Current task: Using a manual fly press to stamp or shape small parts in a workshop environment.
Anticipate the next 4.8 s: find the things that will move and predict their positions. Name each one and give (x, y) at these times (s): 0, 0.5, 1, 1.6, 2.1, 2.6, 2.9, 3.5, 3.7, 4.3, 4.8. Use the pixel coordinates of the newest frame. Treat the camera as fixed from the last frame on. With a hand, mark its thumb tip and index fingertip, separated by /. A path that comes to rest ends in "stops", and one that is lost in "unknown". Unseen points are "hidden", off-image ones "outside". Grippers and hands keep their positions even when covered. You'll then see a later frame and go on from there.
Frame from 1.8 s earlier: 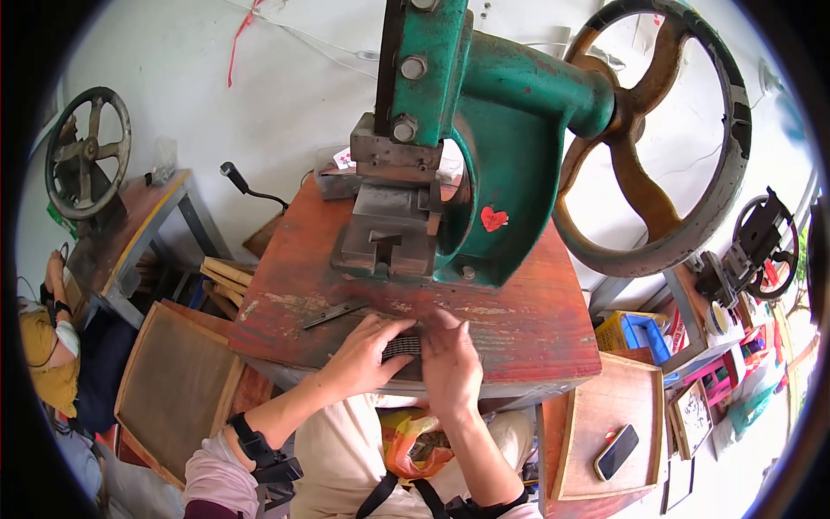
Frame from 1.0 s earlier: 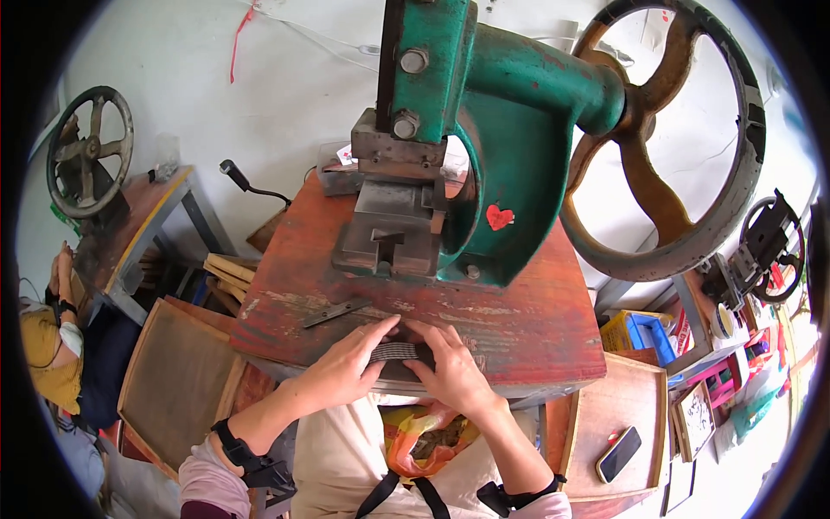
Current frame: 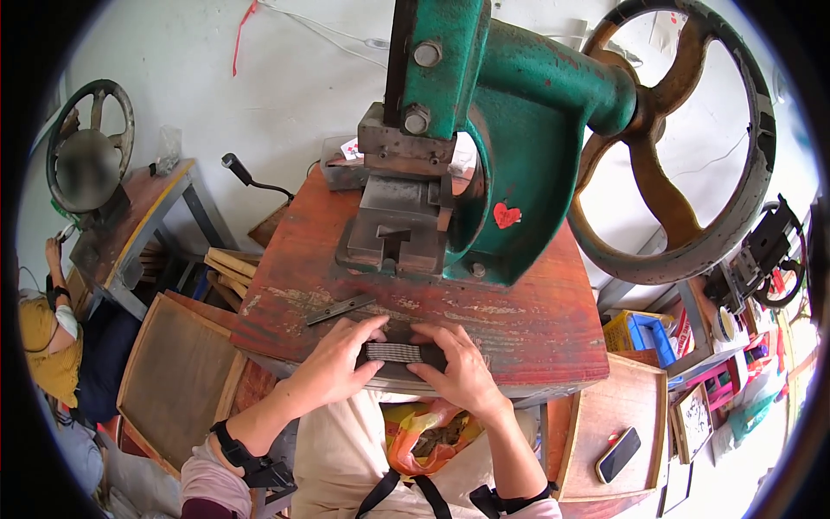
stack of metal link strips: (396, 352) (395, 349) (394, 350) (399, 343) (398, 195) (397, 186) (400, 186) stops
flat dark metal bar: (340, 309) (340, 309) (340, 309) (340, 309) (340, 309) (340, 309) (343, 309) (363, 228) (381, 199) (393, 193) (392, 192)
left hand: (377, 364)/(386, 316) (380, 359)/(386, 318) (380, 362)/(385, 320) (378, 352)/(392, 321) (380, 203)/(350, 135) (342, 215)/(314, 173) (342, 324)/(335, 300) (349, 240)/(346, 223) (374, 206)/(367, 194) (384, 197)/(374, 179) (380, 195)/(371, 176)
right hand: (418, 364)/(420, 324) (419, 362)/(423, 324) (416, 363)/(421, 324) (416, 354)/(424, 315) (418, 209)/(469, 167) (418, 188)/(456, 154) (423, 198)/(459, 165) (495, 323)/(514, 297) (495, 322)/(511, 301) (496, 320)/(504, 307) (498, 319)/(504, 310)

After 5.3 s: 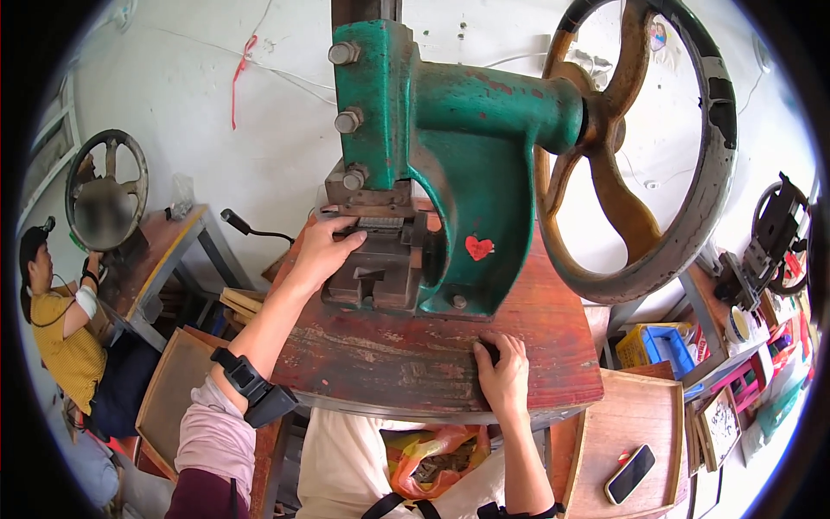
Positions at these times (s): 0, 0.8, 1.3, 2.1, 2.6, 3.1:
large spoked press handwheel: (600, 121) (600, 121) (600, 121) (615, 124) stops
left hand: (362, 236)/(358, 222) (356, 235)/(348, 222) (343, 238)/(341, 215) (355, 237)/(343, 206) stops
right hand: (481, 346)/(486, 339) (481, 347)/(484, 340) (483, 345)/(485, 341) (670, 43)/(691, 42) (649, 8)/(677, 32) (639, 245)/(689, 253)

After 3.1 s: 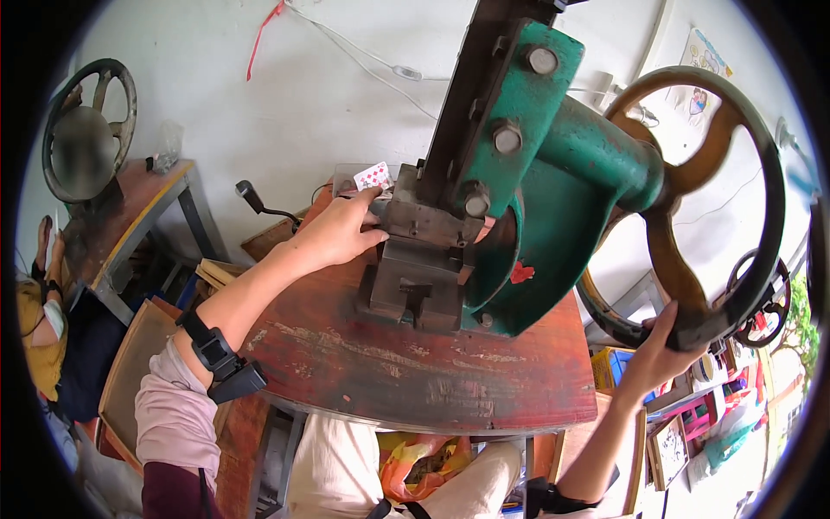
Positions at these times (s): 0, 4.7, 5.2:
large spoked press handwheel: (667, 188) (569, 312) (569, 312)
left hand: (386, 236)/(379, 196) (365, 470)/(358, 456) (174, 471)/(152, 467)
right hand: (670, 303)/(700, 314) (428, 457)/(425, 456) (419, 458)/(420, 457)

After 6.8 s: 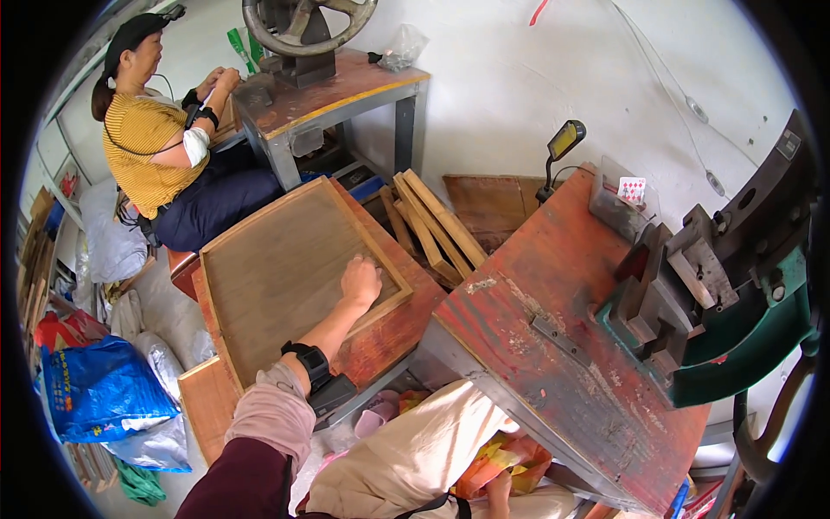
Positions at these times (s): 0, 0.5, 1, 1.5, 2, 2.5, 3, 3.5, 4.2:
shallow wooden tray with dark base: (301, 276) (301, 276) (301, 276) (301, 276) (301, 276) (301, 276) (301, 276) (289, 260) (285, 246)
left hand: (380, 273)/(372, 269) (376, 272)/(372, 268) (370, 267)/(366, 264) (364, 286)/(359, 286) (266, 276)/(271, 285) (201, 388)/(199, 389) (228, 395)/(219, 400) (222, 314)/(224, 306) (204, 287)/(211, 277)

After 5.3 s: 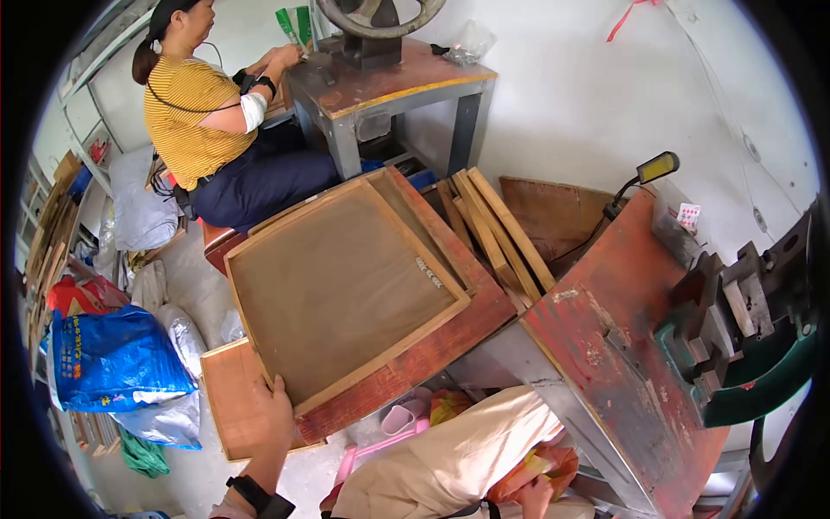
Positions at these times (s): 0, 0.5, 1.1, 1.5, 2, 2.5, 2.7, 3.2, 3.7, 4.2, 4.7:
shallow wooden tray with dark base: (340, 291) (332, 305) stops
short silver link strip: (428, 271) (428, 271) (414, 272) (413, 273) (416, 272) (407, 287) (407, 287) (409, 290) stops
left hand: (274, 379)/(265, 371) (305, 346)/(293, 319) (390, 286)/(407, 271) (389, 293)/(404, 275) (393, 292)/(412, 275) (387, 302)/(404, 285) (397, 291)/(413, 276) (397, 293)/(415, 282) (400, 294)/(419, 282) (400, 288)/(416, 277) (397, 288)/(416, 278)
right hand: (530, 479)/(535, 473) (467, 394)/(473, 383) (405, 306)/(419, 286) (406, 306)/(417, 289) (412, 308)/(418, 280) (411, 316)/(414, 291) (412, 307)/(417, 285) (411, 317)/(413, 300) (417, 302)/(428, 284) stops

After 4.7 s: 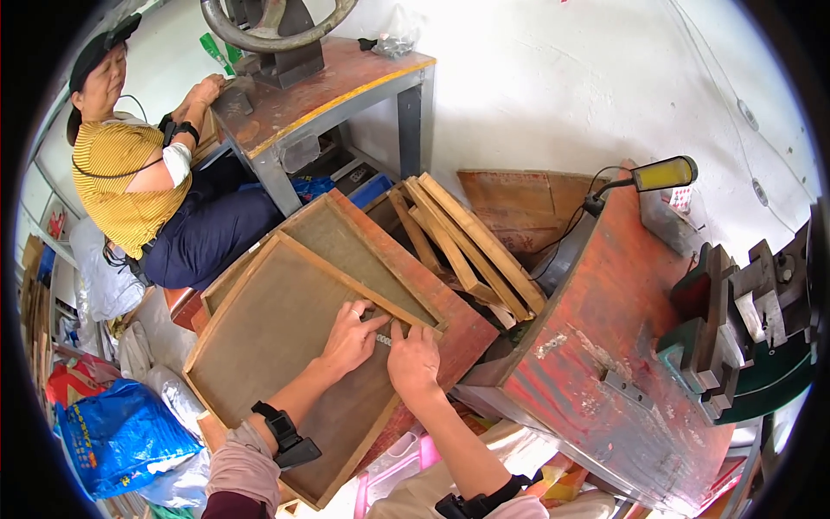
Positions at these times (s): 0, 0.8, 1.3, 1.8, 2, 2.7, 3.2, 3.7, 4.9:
short silver link strip: (384, 340) (385, 339) (381, 338) (381, 338) (381, 338) (381, 338) (374, 335) (354, 339) (350, 405)
left hand: (370, 331)/(388, 318) (365, 333)/(390, 319) (349, 319)/(363, 309) (364, 328)/(387, 315) (362, 329)/(387, 317) (359, 334)/(378, 325) (366, 339)/(367, 330) (360, 342)/(357, 335) (344, 401)/(344, 391)
right hand: (398, 344)/(398, 323) (424, 363)/(413, 345) (432, 371)/(424, 357) (431, 375)/(427, 360) (428, 375)/(426, 359) (427, 379)/(426, 363) (394, 346)/(392, 338) (387, 346)/(389, 341) (549, 433)/(564, 417)

